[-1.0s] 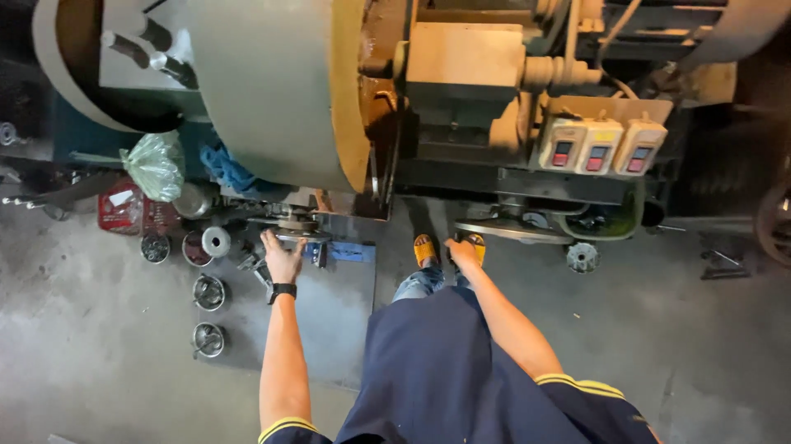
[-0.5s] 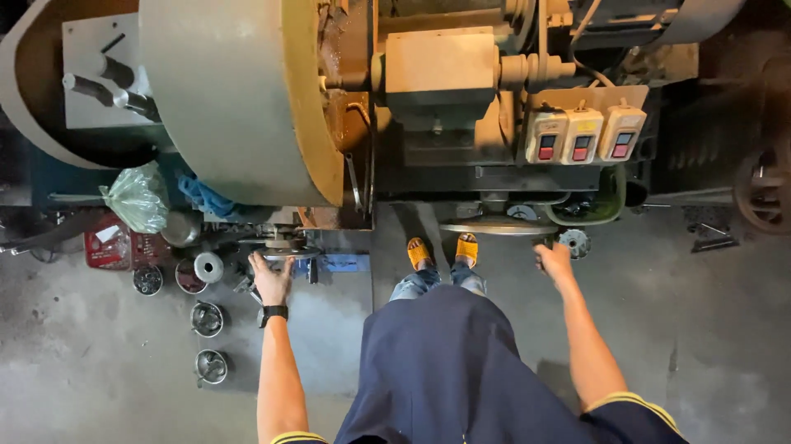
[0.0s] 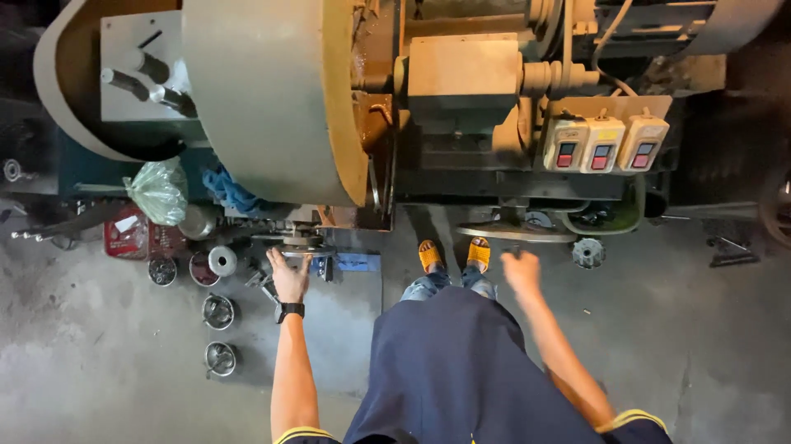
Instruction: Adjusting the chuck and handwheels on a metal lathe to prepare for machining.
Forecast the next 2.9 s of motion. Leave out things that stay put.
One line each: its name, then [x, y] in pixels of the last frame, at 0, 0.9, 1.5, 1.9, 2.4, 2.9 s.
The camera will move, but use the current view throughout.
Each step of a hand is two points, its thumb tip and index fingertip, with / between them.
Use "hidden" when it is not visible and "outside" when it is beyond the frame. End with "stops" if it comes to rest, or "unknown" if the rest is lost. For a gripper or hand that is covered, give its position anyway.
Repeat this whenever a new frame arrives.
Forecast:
large metal handwheel: [515, 233] [512, 232] [517, 236] [519, 233] [498, 236] [524, 234]
left hand: [311, 257]/[272, 248] [309, 255]/[271, 247] [429, 294]/[422, 271] [450, 288]/[445, 266] [405, 290]/[401, 270] [544, 217]/[567, 188]
right hand: [505, 258]/[506, 261] [557, 256]/[559, 260] [453, 248]/[462, 252] [509, 258]/[512, 260] [537, 248]/[542, 245] [617, 215]/[642, 199]

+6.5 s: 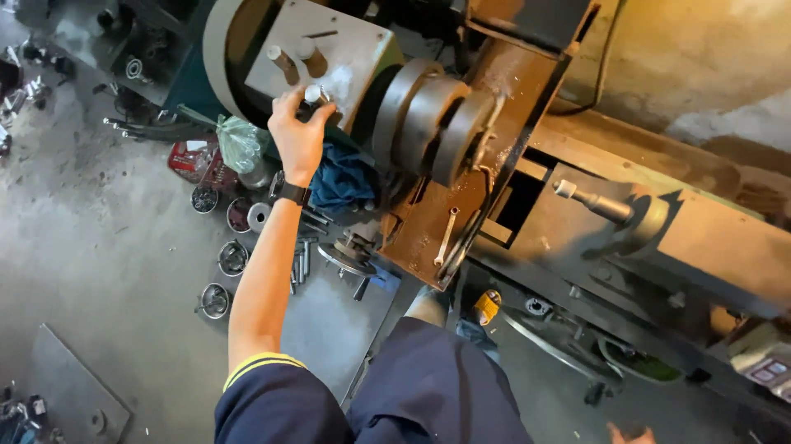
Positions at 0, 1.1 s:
round lathe chuck: [433, 126] [450, 120]
small silver metal workpiece: [314, 95] [501, 190]
left hand: [334, 110]/[318, 93] [450, 84]/[446, 57]

